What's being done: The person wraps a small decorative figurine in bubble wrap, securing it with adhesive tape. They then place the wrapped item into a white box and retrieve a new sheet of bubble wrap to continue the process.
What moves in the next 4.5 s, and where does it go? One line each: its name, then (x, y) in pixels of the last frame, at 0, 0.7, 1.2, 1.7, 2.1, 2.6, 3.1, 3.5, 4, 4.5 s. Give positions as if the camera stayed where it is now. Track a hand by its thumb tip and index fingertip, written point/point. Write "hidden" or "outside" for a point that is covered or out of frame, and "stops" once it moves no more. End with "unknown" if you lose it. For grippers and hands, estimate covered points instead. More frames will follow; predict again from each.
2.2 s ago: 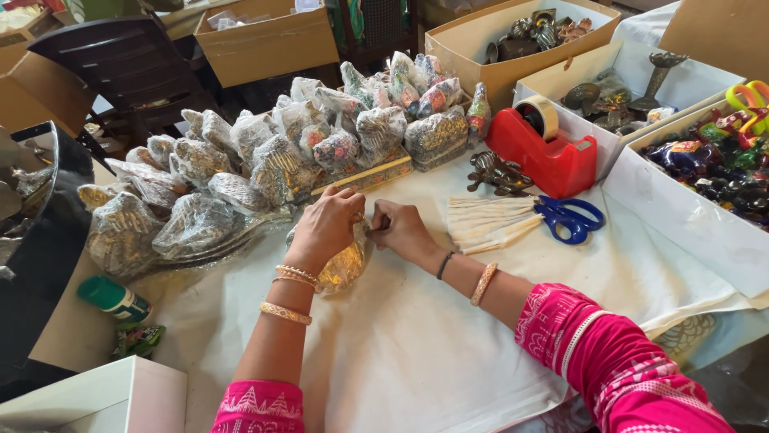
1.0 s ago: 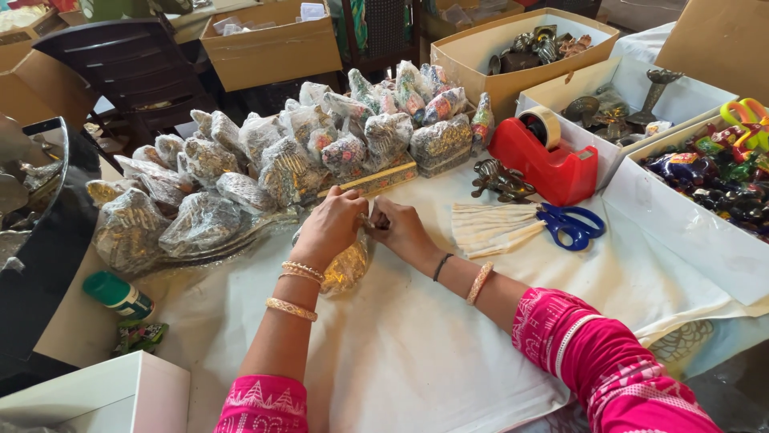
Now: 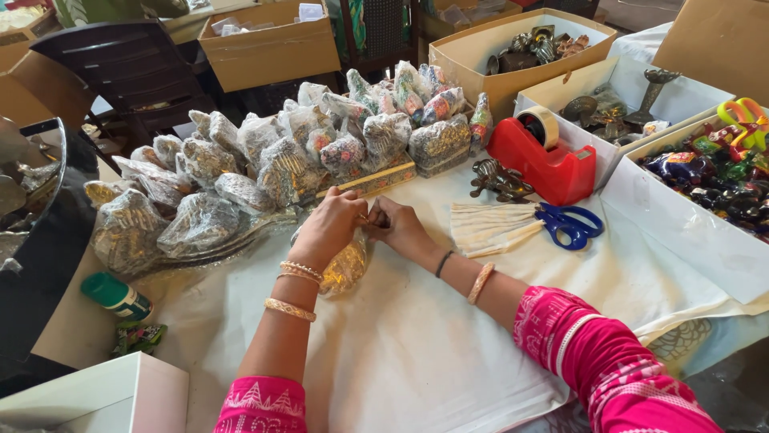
strip of clear adhesive tape: hidden hidden hidden hidden hidden (568, 132) (575, 136) (584, 169) (511, 187) (369, 220)
right hand: (366, 230)/(375, 222) (364, 228)/(374, 219) (364, 226)/(374, 216) (400, 188)/(409, 180) (594, 135)/(599, 136) (575, 141)/(579, 137) (585, 142)/(585, 142) (587, 159)/(594, 161) (512, 179)/(520, 178) (374, 235)/(375, 230)

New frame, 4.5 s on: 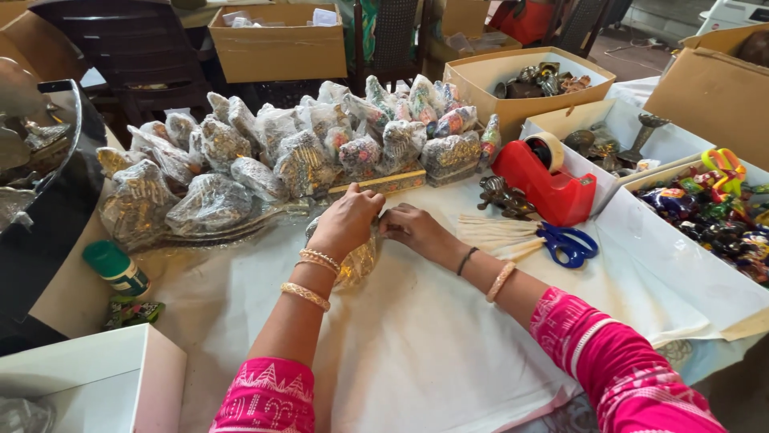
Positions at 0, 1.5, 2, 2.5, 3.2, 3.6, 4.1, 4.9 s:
bubble-wrapped golden figurine: (356, 254) (355, 256) (356, 258) (355, 260) (356, 259) (356, 261) (355, 262) (341, 250)
left hand: (367, 222)/(374, 211) (369, 222)/(374, 212) (368, 222)/(374, 213) (363, 223)/(373, 213) (372, 221)/(378, 211) (370, 221)/(375, 210) (369, 223)/(374, 212) (348, 226)/(333, 201)
right hand: (384, 236)/(386, 232) (385, 239)/(386, 236) (381, 234)/(376, 227) (376, 229)/(383, 210) (385, 230)/(385, 218) (387, 227)/(387, 219) (379, 231)/(383, 229) (372, 226)/(374, 204)

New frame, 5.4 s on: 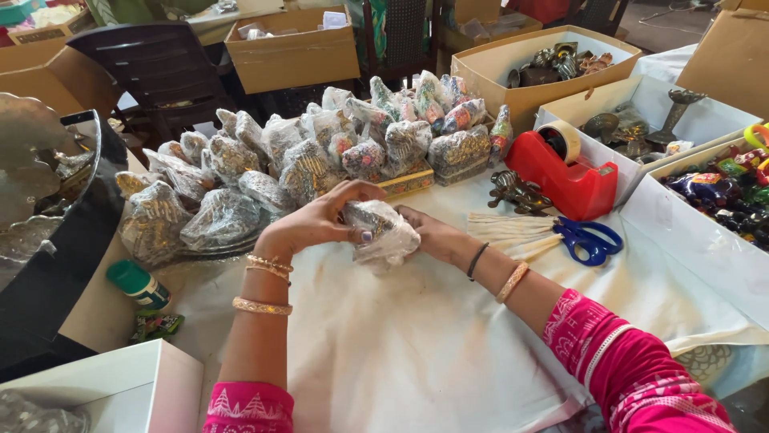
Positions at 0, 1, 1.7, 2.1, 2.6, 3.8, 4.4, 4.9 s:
bubble-wrapped golden figurine: (380, 233) (387, 232) (362, 208) (224, 211) outside outside outside outside
left hand: (367, 243)/(381, 196) (371, 197)/(382, 194) (340, 183)/(344, 176) (148, 213)/(173, 213) outside outside outside outside
right hand: (392, 230)/(379, 215) (409, 193)/(377, 200) (417, 177)/(388, 183) (412, 171)/(388, 183) (411, 181)/(389, 196) (416, 184)/(394, 200) (415, 186)/(394, 200) (413, 190)/(396, 204)

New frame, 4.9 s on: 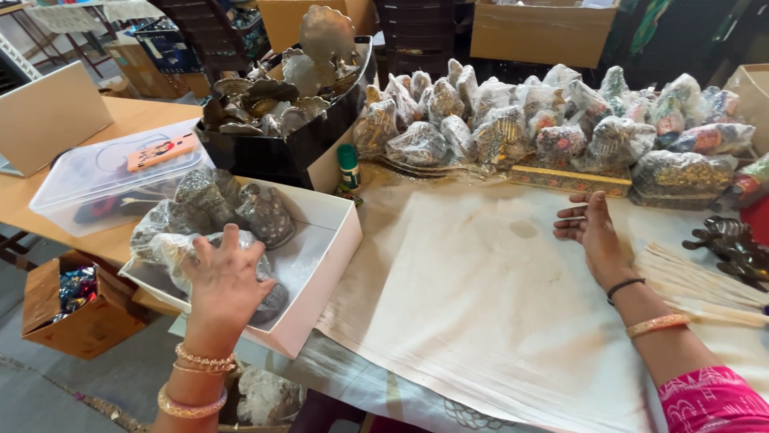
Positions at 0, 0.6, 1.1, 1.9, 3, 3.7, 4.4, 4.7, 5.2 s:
left hand: (272, 284)/(256, 258) (447, 294)/(427, 270) outside (502, 166)/(510, 147) (448, 222)/(458, 200) outside unknown
right hand: (602, 193)/(574, 201) (548, 233)/(552, 227) (558, 259)/(556, 238) (582, 282)/(570, 255) (656, 283)/(650, 238) outside outside outside unknown

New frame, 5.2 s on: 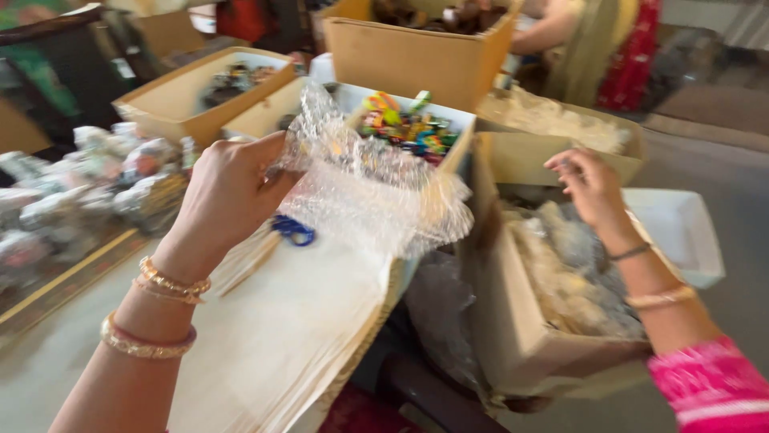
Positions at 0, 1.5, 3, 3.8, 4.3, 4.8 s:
clear bubble wrap sheet: (375, 186) (170, 350) (130, 367) (114, 365) stops
left hand: (300, 175)/(287, 165) (66, 329)/(70, 317) (32, 342)/(20, 337) outside (16, 315)/(1, 318) (58, 304)/(30, 312)
right hand: (556, 163)/(548, 167) (184, 274)/(195, 274) (167, 265)/(171, 261) (164, 261)/(182, 254) (136, 254)/(150, 242) (100, 283)/(119, 277)

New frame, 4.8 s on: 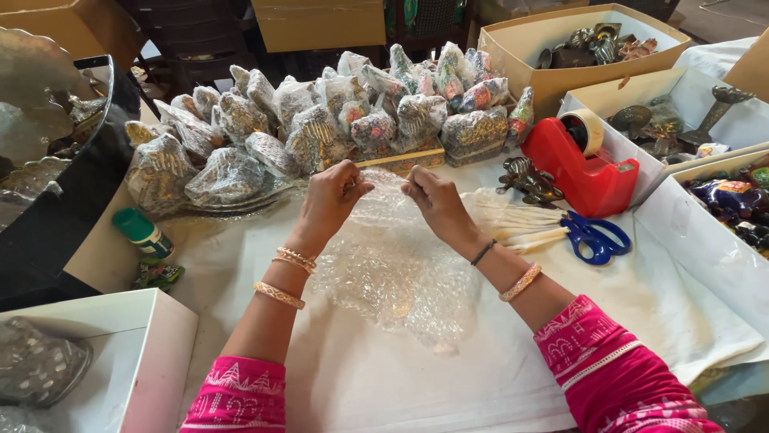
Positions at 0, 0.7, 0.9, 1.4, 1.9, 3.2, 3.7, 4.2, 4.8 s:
clear bubble wrap sheet: (394, 262) (398, 279) (400, 275) (398, 288) (403, 294) (415, 289) (403, 283) (402, 275) (401, 288)
left hand: (374, 186)/(355, 181) (355, 184)/(353, 179) (352, 180)/(349, 176) (374, 187)/(365, 186) (391, 193)/(381, 190) (388, 200)/(371, 199) (365, 186)/(361, 177) (354, 208)/(351, 201) (370, 203)/(365, 182)
right hand: (403, 186)/(416, 189) (397, 200)/(412, 202) (397, 197)/(416, 197) (388, 196)/(396, 185) (401, 184)/(407, 196) (400, 197)/(404, 191) (408, 188)/(418, 195) (417, 184)/(426, 189) (401, 195)/(411, 195)

